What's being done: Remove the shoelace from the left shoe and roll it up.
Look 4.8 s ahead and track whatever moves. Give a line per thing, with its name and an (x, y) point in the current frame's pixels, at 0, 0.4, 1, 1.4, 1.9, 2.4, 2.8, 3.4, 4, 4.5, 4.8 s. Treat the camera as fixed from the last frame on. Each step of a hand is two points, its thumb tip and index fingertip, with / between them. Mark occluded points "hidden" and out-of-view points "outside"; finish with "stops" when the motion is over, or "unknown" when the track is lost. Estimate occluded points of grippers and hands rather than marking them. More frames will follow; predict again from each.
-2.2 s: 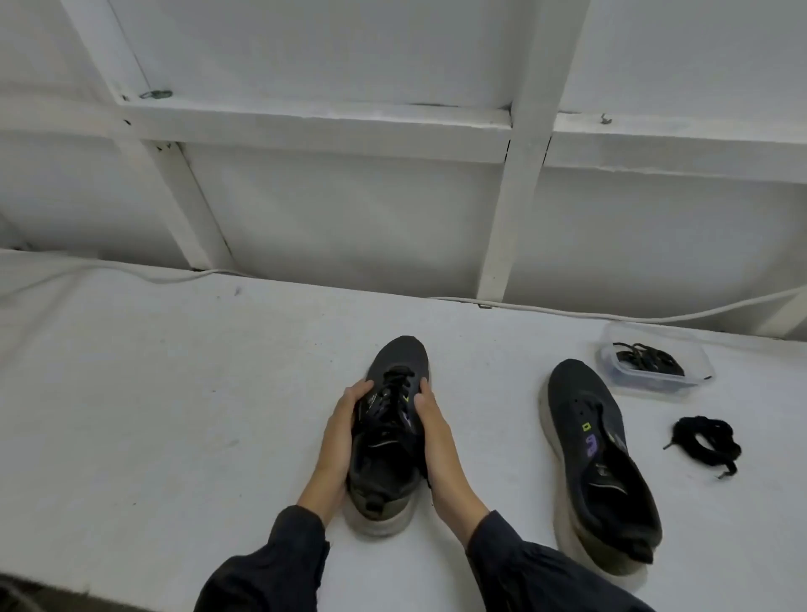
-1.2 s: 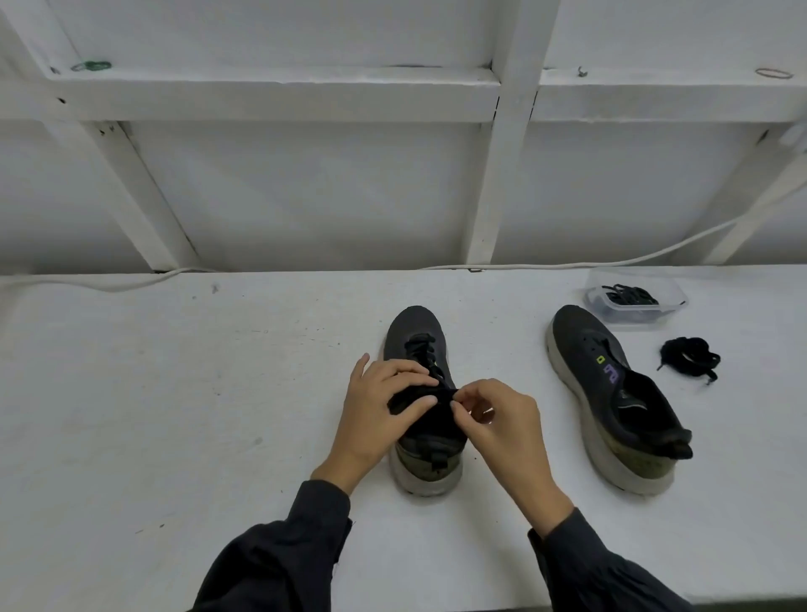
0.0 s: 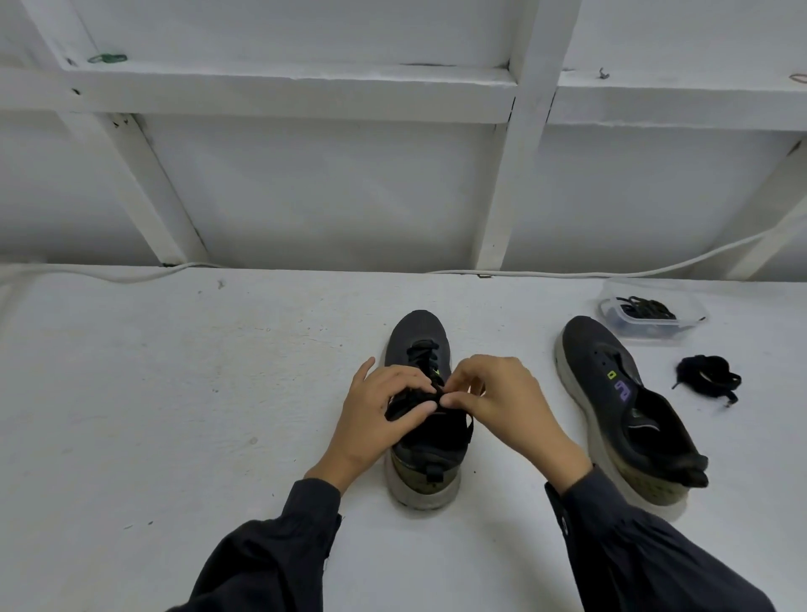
black flat shoelace: (432, 381) (457, 373) (422, 368) (429, 370) (426, 365) (426, 365) (423, 366) (421, 367) (426, 349) (421, 367) (423, 365)
left hand: (436, 399)/(434, 385) (432, 396)/(430, 384) (336, 306)/(347, 315) (417, 389)/(411, 373) (421, 390)/(423, 377) (423, 379)/(423, 379) (418, 374)/(418, 374) (401, 364)/(407, 349) (295, 332)/(296, 336) (310, 360)/(315, 351) (371, 368)/(374, 347)
right hand: (440, 399)/(443, 396) (495, 330)/(502, 333) (443, 401)/(447, 391) (456, 373)/(453, 370) (436, 405)/(445, 397) (434, 394)/(431, 377) (424, 387)/(426, 379) (434, 390)/(437, 383) (550, 301)/(552, 303) (529, 342)/(526, 333) (468, 392)/(466, 400)

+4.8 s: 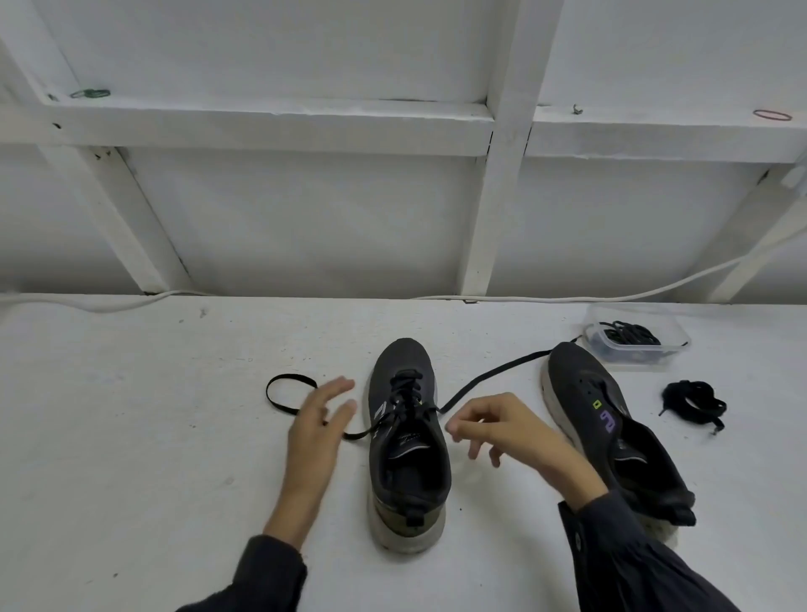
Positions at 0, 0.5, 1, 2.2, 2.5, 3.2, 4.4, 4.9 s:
black flat shoelace: (406, 397) (414, 394) (415, 398) (428, 393) (421, 403) stops
left hand: (353, 402)/(356, 380) (392, 442)/(411, 393) (397, 436)/(409, 391) (393, 441)/(406, 395) (396, 440)/(407, 394) (396, 442)/(409, 397) (435, 436)/(426, 426) (426, 426)/(424, 425)
right hand: (452, 425)/(450, 433) (427, 392)/(430, 398) (423, 415)/(428, 424) (472, 357)/(474, 368) (426, 418)/(438, 428) (436, 400)/(443, 407) (427, 413)/(436, 423) (435, 418)/(439, 430)

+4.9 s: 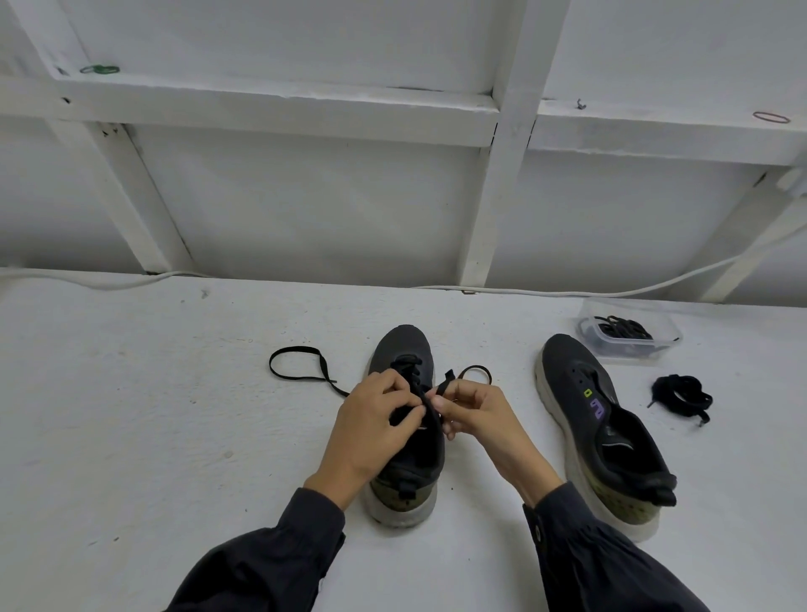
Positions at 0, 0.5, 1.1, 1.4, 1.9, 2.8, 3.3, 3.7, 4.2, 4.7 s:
black flat shoelace: (417, 384) (413, 380) (404, 380) (404, 380) (399, 381) (390, 379) stops
left hand: (421, 407)/(419, 406) (412, 402)/(416, 398) (395, 400)/(400, 394) (395, 383)/(393, 388) (396, 397)/(393, 409) (350, 358)/(346, 374) (348, 357)/(350, 374) (386, 391)/(384, 412) (379, 378)/(377, 406) (357, 354)/(359, 383)
right hand: (431, 399)/(435, 411) (445, 372)/(446, 397) (416, 396)/(411, 383) (414, 403)/(415, 379) stops

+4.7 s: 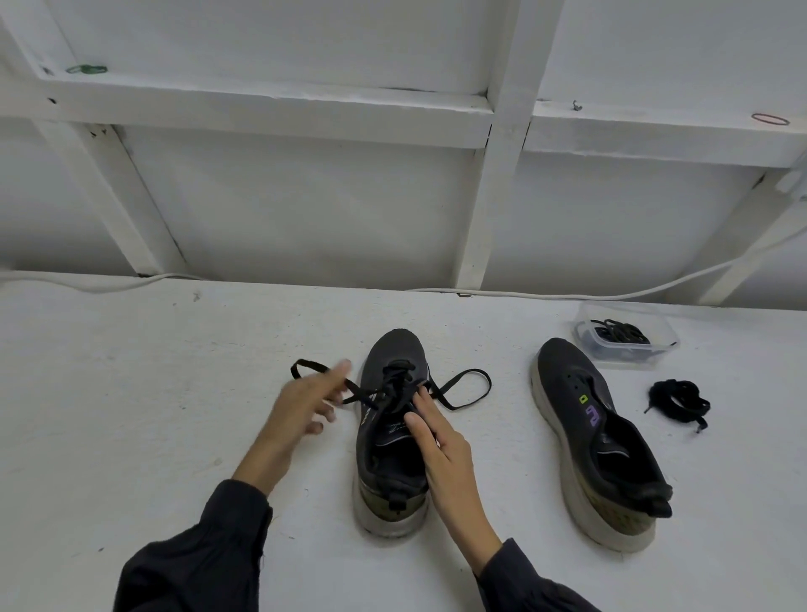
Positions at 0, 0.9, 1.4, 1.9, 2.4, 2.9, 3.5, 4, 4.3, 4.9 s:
black flat shoelace: (382, 387) (383, 389) (379, 388) (373, 391) (392, 388) (398, 384) stops
left hand: (347, 361)/(350, 390) (331, 356)/(336, 367) (381, 396)/(381, 409) (355, 391)/(359, 404) (340, 383)/(354, 408) (389, 420)/(391, 396) (382, 423)/(389, 399) stops
right hand: (407, 415)/(407, 385) (407, 417)/(410, 387) (388, 427)/(390, 382) (385, 416)/(386, 406) (428, 406)/(423, 404) (407, 395)/(408, 401) (412, 388)/(416, 395) (416, 378)/(418, 388) (418, 393)/(418, 395) (424, 385)/(428, 389)

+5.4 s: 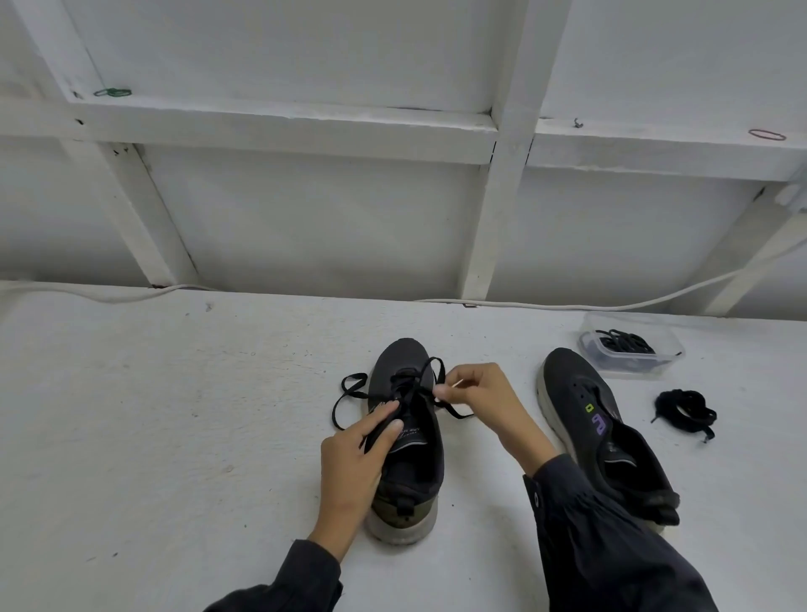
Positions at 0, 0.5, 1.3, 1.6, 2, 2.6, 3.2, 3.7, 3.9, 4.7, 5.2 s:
black flat shoelace: (416, 389) (422, 385) (433, 387) (421, 388) (432, 391) stops
left hand: (400, 425)/(396, 399) (398, 423)/(393, 395) (399, 425)/(396, 397) (398, 425)/(397, 397) (397, 425)/(397, 398) (399, 425)/(399, 397) (416, 405)/(415, 406) (420, 409)/(417, 402) (418, 404)/(418, 399) (391, 410)/(393, 408) (392, 375)/(386, 379)
right hand: (431, 388)/(439, 397) (438, 377)/(448, 389) (470, 362)/(459, 369) (425, 402)/(436, 410) (434, 386)/(441, 396) (438, 363)/(447, 382) (427, 402)/(432, 410) (429, 398)/(430, 407) (431, 399)/(433, 408) (426, 397)/(418, 403) (409, 403)/(408, 390)

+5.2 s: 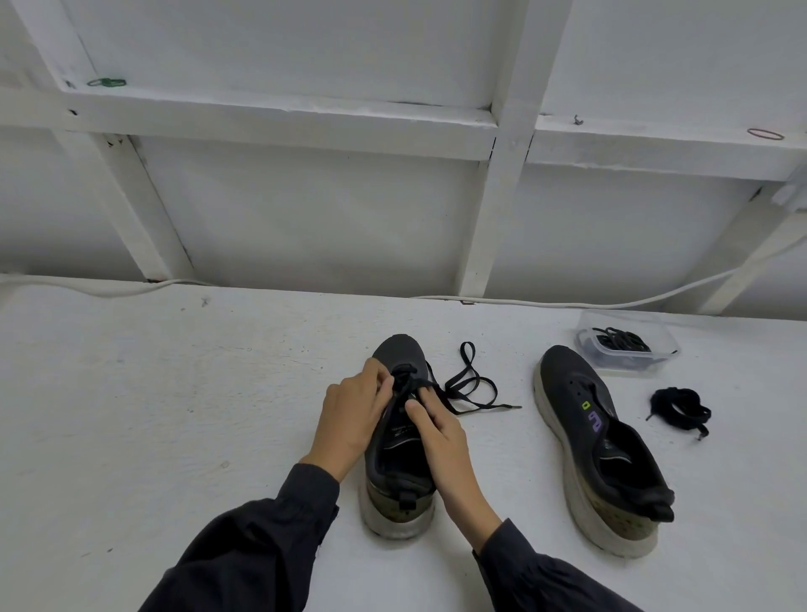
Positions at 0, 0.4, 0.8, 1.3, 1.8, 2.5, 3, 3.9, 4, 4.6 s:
black flat shoelace: (431, 386) (429, 386) (428, 387) (422, 386) (420, 386) (411, 385) (400, 386) (388, 381) stops
left hand: (389, 371)/(383, 376) (391, 395)/(388, 401) (387, 374)/(385, 383) (371, 370)/(374, 379) (364, 356)/(365, 370) (387, 379)/(379, 399) (363, 363)/(363, 377) (349, 348)/(350, 361) (321, 328)/(327, 340) (319, 335)/(322, 346)
right hand: (407, 399)/(406, 387) (407, 399)/(419, 378) (407, 401)/(404, 388) (408, 405)/(403, 393) (410, 413)/(403, 402) (410, 412)/(403, 407) (409, 411)/(404, 413) stops

